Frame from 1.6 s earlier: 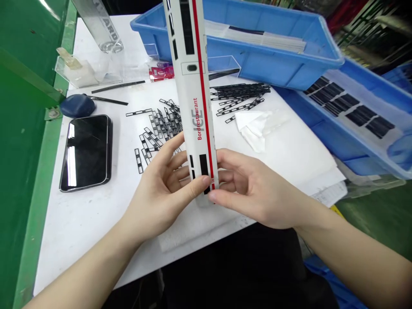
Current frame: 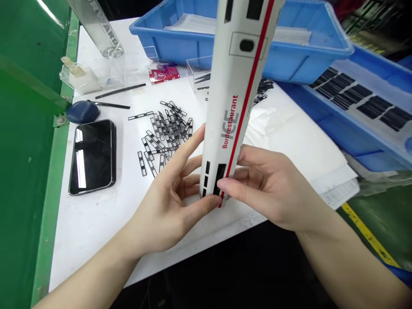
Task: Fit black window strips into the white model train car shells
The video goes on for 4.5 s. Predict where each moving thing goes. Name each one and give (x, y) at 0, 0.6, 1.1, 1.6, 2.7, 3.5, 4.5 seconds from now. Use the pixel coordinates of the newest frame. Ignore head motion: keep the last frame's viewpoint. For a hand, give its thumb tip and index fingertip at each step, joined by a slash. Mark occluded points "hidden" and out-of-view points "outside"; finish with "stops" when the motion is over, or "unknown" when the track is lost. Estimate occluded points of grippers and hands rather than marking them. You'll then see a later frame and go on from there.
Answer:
white model train car shell with red stripe: (234, 94) (251, 104) (246, 114) (248, 113) (281, 93) (253, 102) (167, 93)
left hand: (227, 208)/(207, 127) (228, 211)/(222, 150) (230, 213)/(222, 153) (226, 203)/(221, 153) (221, 196)/(221, 147) (221, 188)/(223, 150) (203, 163)/(190, 148)
right hand: (218, 184)/(203, 165) (223, 168)/(225, 142) (218, 190)/(226, 148) (213, 192)/(225, 150) (241, 147)/(236, 137) (228, 184)/(200, 171) (201, 195)/(200, 195)

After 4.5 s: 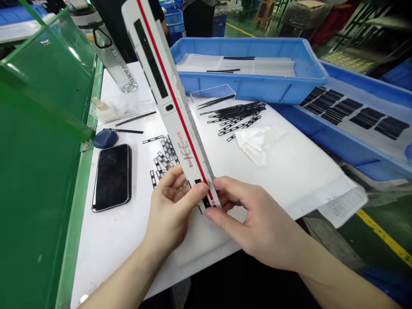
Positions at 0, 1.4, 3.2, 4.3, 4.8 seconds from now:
white model train car shell with red stripe: (178, 129) (190, 132) hidden hidden hidden
left hand: (208, 181)/(197, 168) (221, 191)/(202, 158) unknown
right hand: (208, 209)/(206, 209) (219, 202)/(202, 187) (239, 192)/(228, 189) unknown

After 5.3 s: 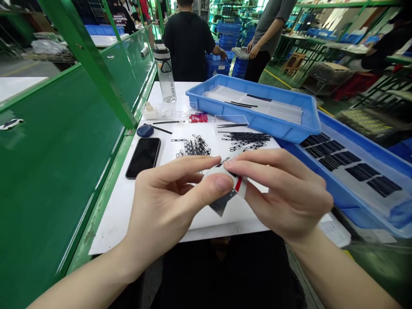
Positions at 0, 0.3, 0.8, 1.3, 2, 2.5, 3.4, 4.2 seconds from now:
white model train car shell with red stripe: (227, 179) (228, 173) (219, 171) (210, 207) outside (277, 305) (261, 285) (253, 285)
left hand: (232, 175)/(229, 163) (230, 178)/(225, 164) (199, 180)/(200, 171) (165, 227)/(157, 202) (253, 245)/(250, 239) (258, 250)/(265, 247) (240, 234)/(244, 242) (237, 231)/(237, 242)
right hand: (236, 176)/(226, 171) (236, 176)/(224, 178) (211, 181)/(199, 183) (196, 225)/(193, 179) (231, 264)/(232, 224) (261, 274)/(240, 220) (240, 276)/(228, 220) (235, 270)/(222, 216)

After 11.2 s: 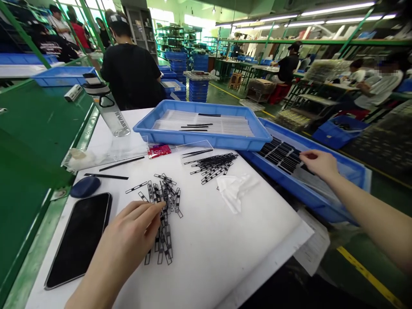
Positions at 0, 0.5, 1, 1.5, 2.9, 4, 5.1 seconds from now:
white wiping cloth: (234, 191) (234, 191) (234, 191) (232, 190) (185, 230) (169, 228) (181, 227)
black window strip: (300, 165) (230, 207) (231, 203) (232, 200) (179, 211) (179, 212) (181, 222)
left hand: (158, 212)/(165, 204) (172, 221)/(178, 214) (173, 222)/(180, 215) (174, 224)/(181, 218) (179, 205)/(183, 202) (166, 208)/(165, 207) (168, 207)/(179, 198)
right hand: (295, 149)/(292, 147) (240, 209)/(232, 209) (243, 201)/(236, 202) (233, 203)/(227, 202) (192, 216)/(186, 214) (196, 212)/(187, 218) (192, 220)/(191, 209)

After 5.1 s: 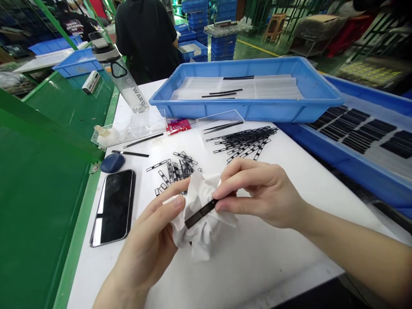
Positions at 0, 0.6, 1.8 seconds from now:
white wiping cloth: (202, 216) (194, 217) (177, 199)
black window strip: (201, 214) (211, 217) (198, 203)
left hand: (183, 194)/(198, 182) (215, 206)/(198, 183) (182, 184)/(163, 175)
right hand: (215, 212)/(214, 199) (212, 207)/(208, 192) (210, 216)/(208, 212)

